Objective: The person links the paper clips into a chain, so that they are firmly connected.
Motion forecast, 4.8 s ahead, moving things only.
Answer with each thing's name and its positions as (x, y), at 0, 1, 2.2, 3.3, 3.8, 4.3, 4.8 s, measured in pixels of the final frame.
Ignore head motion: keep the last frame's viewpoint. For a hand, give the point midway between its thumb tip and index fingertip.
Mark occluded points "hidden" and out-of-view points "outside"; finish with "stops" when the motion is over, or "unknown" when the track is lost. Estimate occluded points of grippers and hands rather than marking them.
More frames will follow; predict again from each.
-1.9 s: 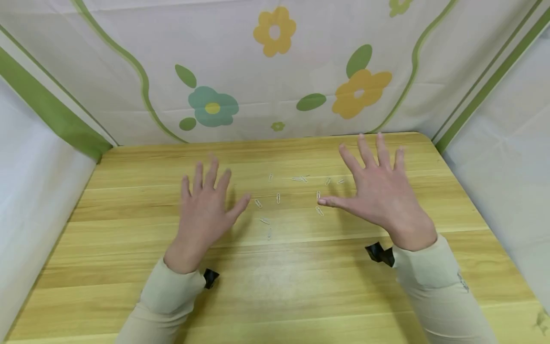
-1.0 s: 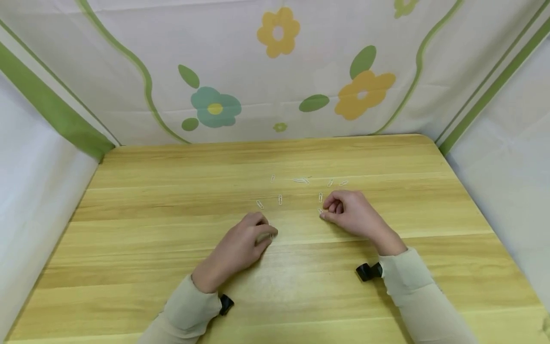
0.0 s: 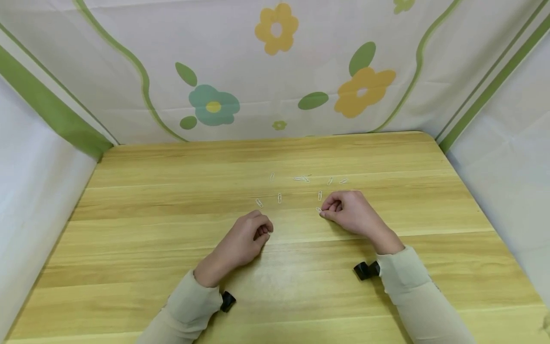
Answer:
white paper clip: hidden (270, 236) (279, 188) (293, 190) stops
white paper clip: (321, 211) (320, 212) (300, 189) (298, 184) (296, 182) (299, 180) (303, 182)
left hand: (270, 238) (268, 238) (279, 192) (294, 191) (292, 190) stops
right hand: (324, 215) (323, 217) (302, 192) (303, 186) (302, 185) (306, 182) (309, 183)

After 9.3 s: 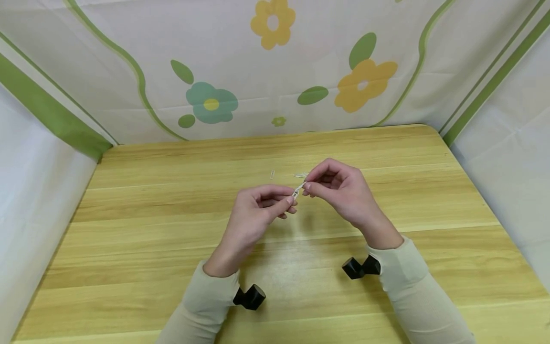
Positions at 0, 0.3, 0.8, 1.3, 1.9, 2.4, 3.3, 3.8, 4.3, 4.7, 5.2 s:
white paper clip: (295, 195) (286, 188) (284, 187) (280, 185) (282, 185) (287, 187) (294, 197) stops
white paper clip: (301, 187) (294, 185) (291, 188) (289, 190) (291, 189) (299, 183) (299, 194) (300, 192) (297, 191) (299, 190) (295, 193)
left hand: (294, 196) (287, 191) (285, 189) (282, 187) (284, 188) (283, 191) (299, 200) stops

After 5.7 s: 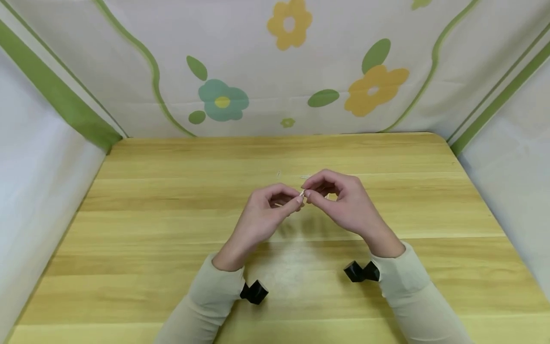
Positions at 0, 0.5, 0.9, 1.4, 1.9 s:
white paper clip: (302, 195) (274, 191) (268, 190) (258, 184) (263, 191)
left hand: (304, 201) (276, 197) (268, 196) (260, 190) (264, 196)
right hand: (305, 192) (333, 191) (326, 193) (273, 218) (274, 223)

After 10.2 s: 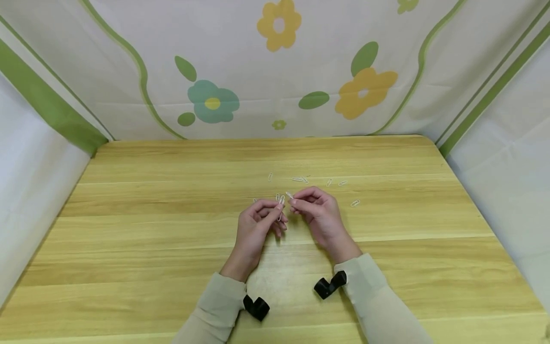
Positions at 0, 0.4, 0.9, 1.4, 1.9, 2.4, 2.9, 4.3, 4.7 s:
white paper clip: (279, 218) (281, 219) (278, 217) (278, 218) (279, 219) (281, 219) (281, 217) (279, 233) hidden
white paper clip: (281, 202) (283, 203) (279, 201) (279, 203) (280, 204) (282, 205) (281, 205) (284, 220) hidden
white paper clip: (290, 196) (287, 198) (284, 199) (288, 198) (291, 199) (289, 202) (284, 204) (289, 208) (281, 200)
right hand: (294, 200) (291, 199) (286, 202) (289, 196) (292, 197) (290, 200) (286, 201) (293, 200) (319, 188)

